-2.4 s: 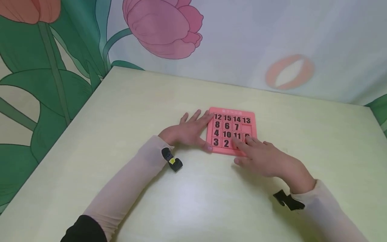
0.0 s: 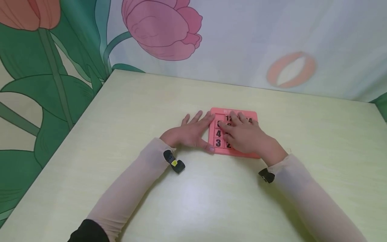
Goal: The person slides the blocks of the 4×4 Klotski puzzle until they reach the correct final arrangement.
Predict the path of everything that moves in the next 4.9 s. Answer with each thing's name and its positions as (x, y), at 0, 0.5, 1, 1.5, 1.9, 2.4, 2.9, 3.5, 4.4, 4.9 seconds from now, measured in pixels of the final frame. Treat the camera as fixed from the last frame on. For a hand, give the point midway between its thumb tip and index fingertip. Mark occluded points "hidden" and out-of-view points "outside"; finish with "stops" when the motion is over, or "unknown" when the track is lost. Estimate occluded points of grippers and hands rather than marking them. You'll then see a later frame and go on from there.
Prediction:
pink number 2 tile: (229, 145) hidden hidden hidden (222, 143) (218, 143) stops
pink number 3 tile: (218, 143) (218, 143) (218, 143) (218, 134) stops
pink number 4 tile: (218, 134) (218, 133) (219, 125) stops
right hand: (220, 128) (218, 136) (218, 139) (221, 140) (222, 149) (218, 158) (227, 155) (231, 149) (230, 136) (228, 135)

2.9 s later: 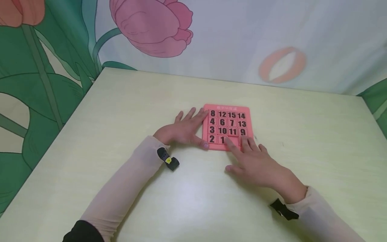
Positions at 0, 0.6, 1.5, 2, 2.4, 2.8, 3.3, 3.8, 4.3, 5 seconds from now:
pink number 3 tile: (212, 130) (212, 130) (212, 130) (212, 130) (212, 130) (212, 130) (212, 130) (212, 130) (212, 130) (212, 122)
pink number 4 tile: (212, 122) (212, 122) (212, 122) (212, 122) (212, 122) (212, 122) (213, 122) (213, 121) (213, 113) (213, 113)
pink number 8 tile: (213, 114) (213, 114) (213, 114) (213, 114) (213, 114) (213, 114) (214, 114) (222, 114) stops
pink number 12 tile: (223, 114) (223, 114) (223, 114) (223, 114) (223, 114) (228, 115) (232, 115) stops
pink number 14 tile: (241, 116) (241, 116) (242, 116) hidden hidden hidden hidden hidden hidden (242, 124)
pink number 15 tile: (232, 115) (232, 115) (232, 115) (232, 115) (239, 117) stops
right hand: (221, 150) (225, 145) (224, 132) (221, 131) (222, 124) unknown

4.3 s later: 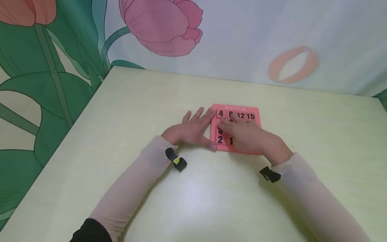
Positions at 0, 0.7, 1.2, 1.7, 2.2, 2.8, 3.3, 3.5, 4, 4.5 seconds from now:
pink number 1 tile: (231, 141) (229, 141) (227, 141) (220, 140) stops
pink number 2 tile: (220, 140) (220, 138) (220, 131) stops
pink number 3 tile: (220, 131) (220, 122) stops
pink number 13 tile: (253, 134) (253, 134) (253, 134) (253, 134) (253, 134) (253, 134) (254, 136) (253, 136) (253, 146) (253, 146)
right hand: (221, 130) (228, 143) (230, 143) (227, 150) (227, 155) (232, 154) (236, 143) (235, 144) (234, 139) (235, 133)

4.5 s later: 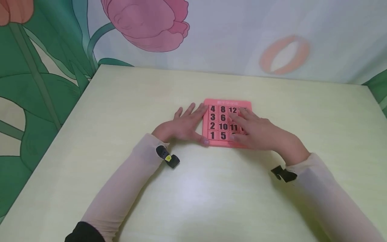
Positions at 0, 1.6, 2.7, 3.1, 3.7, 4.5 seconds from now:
pink number 1 tile: (213, 135) (213, 135) (213, 135) (213, 135) (214, 128) (213, 127)
pink number 2 tile: (213, 126) (213, 126) (213, 126) (213, 120) stops
pink number 5 tile: (223, 136) (223, 136) (223, 136) (223, 136) (223, 136) (215, 135)
pink number 8 tile: (223, 109) (233, 110) stops
right hand: (227, 127) (222, 115) (218, 121) (215, 126) (218, 135) (220, 145)

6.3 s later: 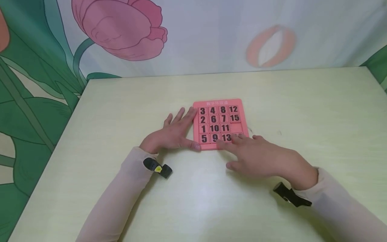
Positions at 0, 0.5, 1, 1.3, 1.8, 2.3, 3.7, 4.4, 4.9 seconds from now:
pink number 2 tile: (203, 120) (203, 120) (203, 120) (203, 120) (203, 120) (203, 120) (203, 111) stops
pink number 4 tile: (212, 110) (212, 110) (212, 110) (212, 110) (216, 110) (216, 110) hidden (223, 108) (223, 108)
pink number 5 tile: (204, 138) (204, 138) (204, 138) (204, 138) (204, 138) (204, 138) (204, 138) (204, 138) (204, 127)
pink number 8 tile: (223, 110) (223, 110) (223, 110) (224, 109) (228, 108) (233, 107) stops
pink number 12 tile: (233, 109) (233, 109) (235, 118) hidden hidden hidden hidden hidden (235, 116)
pink number 15 tile: (235, 118) (236, 127) hidden hidden hidden hidden hidden hidden hidden
right hand: (219, 148) (214, 140) (216, 129) (209, 123) (212, 119) (212, 121) (207, 118) (209, 129) (213, 134)

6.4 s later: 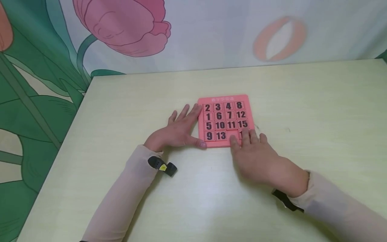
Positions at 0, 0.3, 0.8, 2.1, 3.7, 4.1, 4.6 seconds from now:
pink number 2 tile: (207, 108) (207, 108) (207, 108) (207, 108) (207, 108) (218, 107) (218, 107)
pink number 3 tile: (218, 107) (218, 107) (218, 107) (218, 107) hidden hidden (228, 105)
pink number 14 tile: (244, 134) (232, 135) (233, 135) (233, 135) (233, 135) (233, 135) hidden
pink number 15 tile: (243, 124) (243, 124) (244, 134) (244, 134) (244, 134) (244, 134) hidden
right hand: (227, 146) (222, 145) (230, 144) (232, 120) unknown

